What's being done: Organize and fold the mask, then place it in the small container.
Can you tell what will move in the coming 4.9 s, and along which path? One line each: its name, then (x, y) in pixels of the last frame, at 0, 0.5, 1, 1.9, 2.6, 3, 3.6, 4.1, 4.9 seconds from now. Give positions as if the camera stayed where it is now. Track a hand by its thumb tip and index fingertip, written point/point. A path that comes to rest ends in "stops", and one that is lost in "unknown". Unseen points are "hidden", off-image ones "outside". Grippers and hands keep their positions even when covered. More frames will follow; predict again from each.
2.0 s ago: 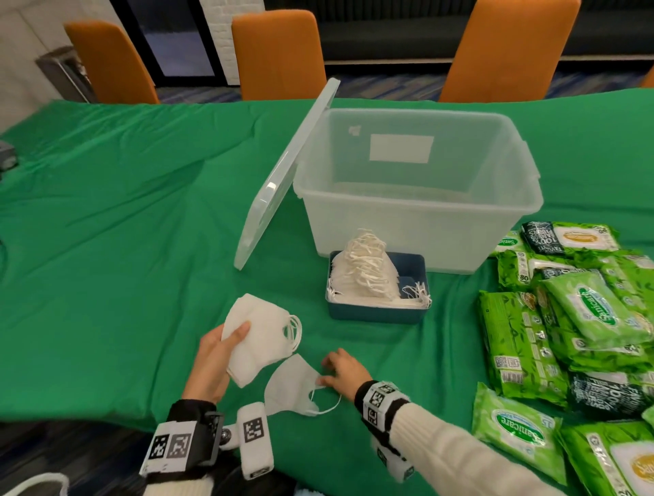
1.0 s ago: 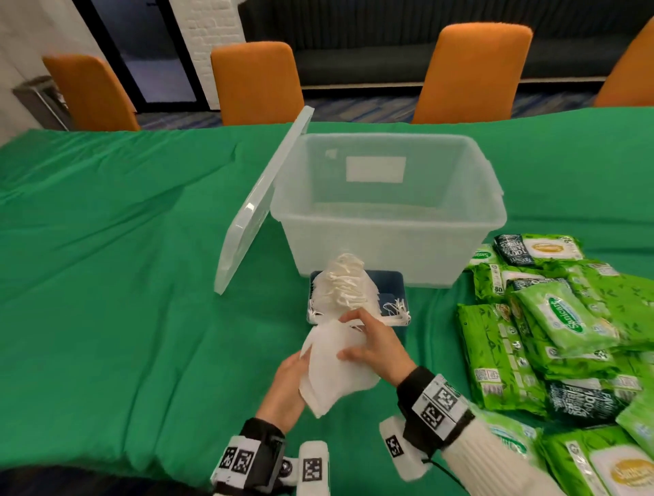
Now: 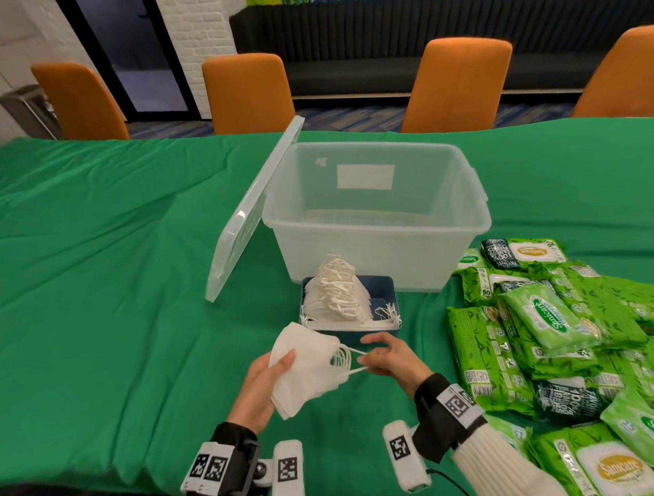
stack of white folded masks: (309, 368) (323, 385) (326, 372) (312, 353) (370, 316) (352, 333) (349, 343) (347, 260) (312, 284)
left hand: (298, 352)/(302, 350) (318, 349)/(330, 352) (314, 342)/(322, 339) (322, 352)/(312, 339) (369, 316)/(367, 307) (330, 291)/(312, 264) (329, 352)/(335, 280) (331, 371)/(334, 313) (328, 384)/(330, 320)
right hand: (356, 365)/(359, 344) (312, 354)/(312, 335) (327, 360)/(340, 350) (370, 356)/(365, 357) (377, 315)/(375, 308) (355, 336)/(346, 326) (361, 351)/(345, 351) (372, 265)/(361, 271) (327, 283)/(302, 269)

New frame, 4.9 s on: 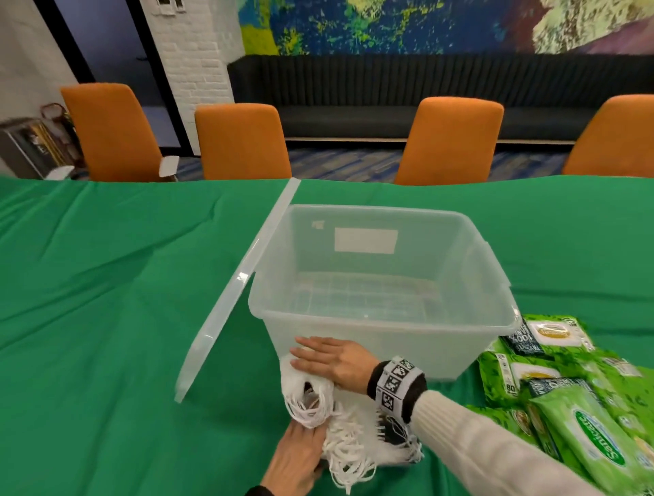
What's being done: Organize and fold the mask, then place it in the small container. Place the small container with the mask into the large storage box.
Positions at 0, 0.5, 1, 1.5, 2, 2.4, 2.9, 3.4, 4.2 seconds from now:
stack of white folded masks: (307, 389) (330, 398) (325, 392) (325, 397) (322, 392) (324, 385) (323, 378) (322, 382) (315, 390)
small blue container of masks: (358, 430) (358, 430) (358, 430) (358, 430) (358, 430) (358, 430) (355, 439) (354, 440) (348, 459)
left hand: outside/(327, 431) outside/(334, 416) outside/(325, 421) outside/(329, 442) outside/(327, 436) (324, 492)/(326, 401) (305, 418)/(294, 396) (200, 397)/(164, 367) (286, 426)/(293, 409)
right hand: (325, 384)/(294, 368) (342, 388)/(328, 383) (339, 394)/(337, 397) (348, 394)/(350, 394) (348, 400)/(346, 401) (365, 388)/(354, 387) (412, 432)/(410, 428) (388, 340)/(378, 299) (388, 337)/(384, 319)

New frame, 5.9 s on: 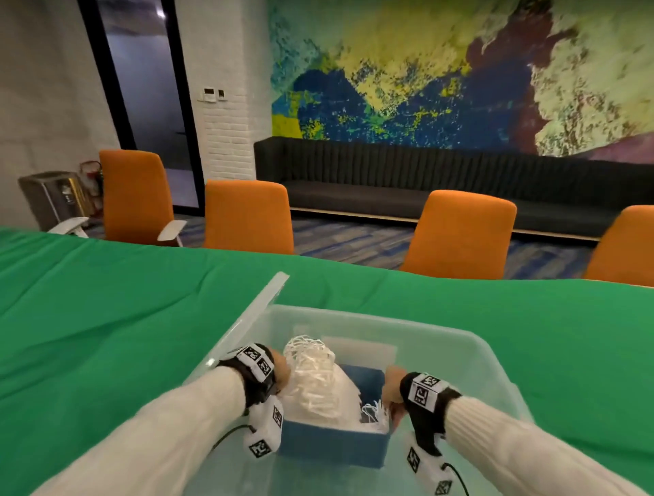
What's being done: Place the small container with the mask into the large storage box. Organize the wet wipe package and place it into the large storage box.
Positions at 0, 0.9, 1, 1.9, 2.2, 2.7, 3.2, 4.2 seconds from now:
small blue container of masks: (333, 417) (327, 405) (330, 405) outside stops
large clear storage box: (363, 409) (363, 409) (363, 409) (364, 456) outside outside outside outside
clear storage box lid: (220, 353) (220, 353) (220, 353) (207, 364) (157, 377) (82, 484) (79, 479) (91, 410)
right hand: (383, 399)/(382, 392) (366, 389)/(368, 387) (359, 398)/(365, 389) outside/(337, 491) outside outside outside outside

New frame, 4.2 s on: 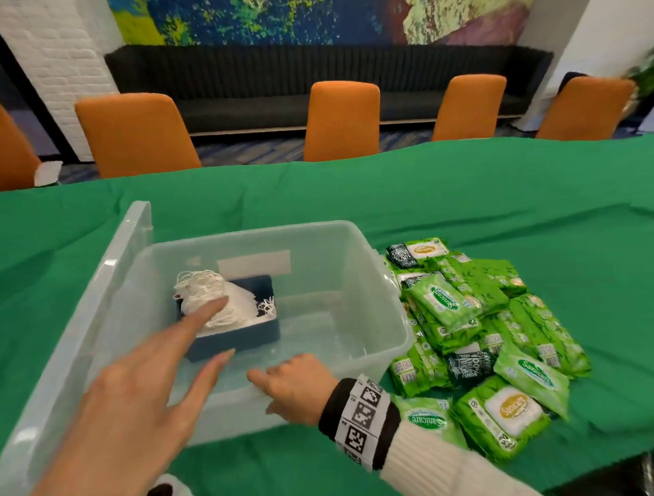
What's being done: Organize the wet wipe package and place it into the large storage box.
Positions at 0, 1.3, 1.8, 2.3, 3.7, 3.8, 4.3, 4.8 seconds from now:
large green wet wipe pack: (470, 282) (459, 289) (435, 279) (454, 250) (296, 289) (297, 289) (313, 259) (306, 294)
left hand: (231, 365)/(232, 298) (511, 273)/(473, 271) (489, 264)/(480, 268) (537, 244)/(480, 233) (328, 279)/(315, 255) (329, 278)/(317, 255) (349, 245)/(325, 225) (323, 319)/(316, 281)
right hand: (269, 398)/(256, 371) (478, 288)/(491, 281) (503, 304)/(497, 271) (557, 251)/(524, 238) (437, 243)/(453, 245) (428, 252)/(449, 251) (430, 247)/(451, 258) (426, 235)/(443, 240)

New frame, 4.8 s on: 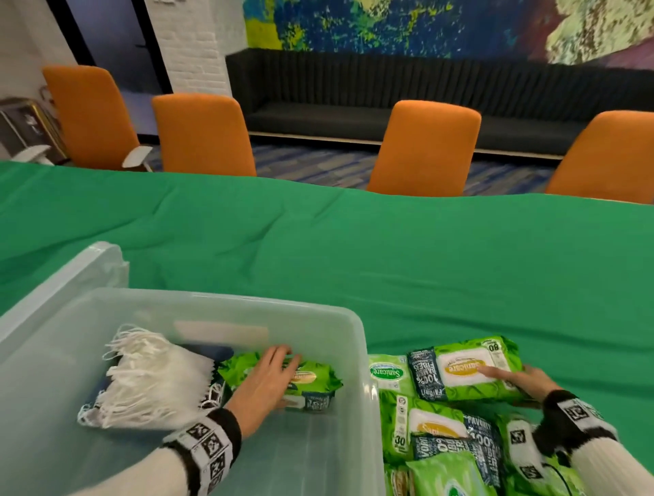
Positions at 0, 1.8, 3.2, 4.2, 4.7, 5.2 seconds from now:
large green wet wipe pack: (466, 370) (245, 467) (283, 418) outside stops
left hand: (268, 448)/(286, 380) (203, 424)/(257, 332) (285, 452)/(292, 386) (283, 387)/(312, 396) outside/(264, 390) outside/(259, 398)
right hand: (473, 370)/(507, 375) outside/(333, 481) outside (407, 464)/(375, 433) outside/(318, 376) outside/(272, 386)

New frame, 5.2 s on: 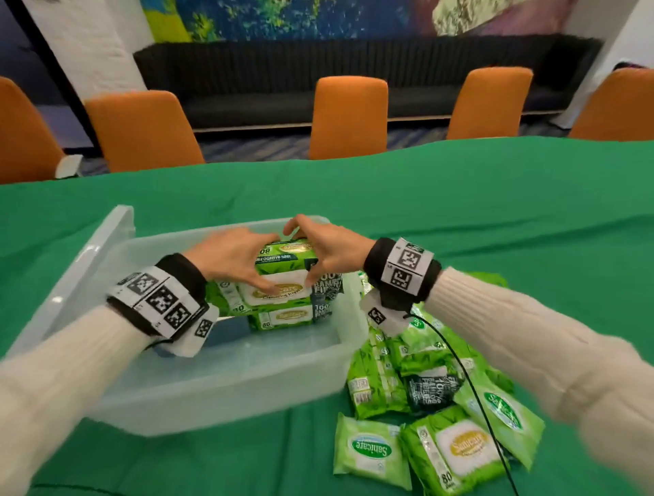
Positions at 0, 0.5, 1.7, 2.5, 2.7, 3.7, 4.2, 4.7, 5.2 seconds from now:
large green wet wipe pack: (276, 278) (287, 303) (291, 322) (289, 312) stops
large green wet wipe pack: (375, 376) (375, 376) (376, 353) (354, 246) (303, 257) (293, 331) (293, 341) (297, 339) (293, 345)
large green wet wipe pack: (455, 450) (455, 450) (455, 450) (455, 450) (455, 450) (455, 450) (455, 450) (457, 453) (459, 403)
left hand: (284, 295)/(282, 247) (290, 314)/(280, 273) (290, 333)/(308, 292) (332, 210)/(359, 228) (307, 255)/(317, 238) (296, 345)/(298, 302) (296, 368)/(308, 305) (290, 362)/(309, 305) (330, 298)/(320, 263)
right hand: (302, 281)/(289, 230) (412, 339)/(404, 339) (355, 360)/(387, 328) (388, 273)/(375, 254) (325, 271)/(324, 252) (396, 351)/(394, 339) (410, 351)/(405, 335) outside/(418, 435) (444, 419)/(473, 329)

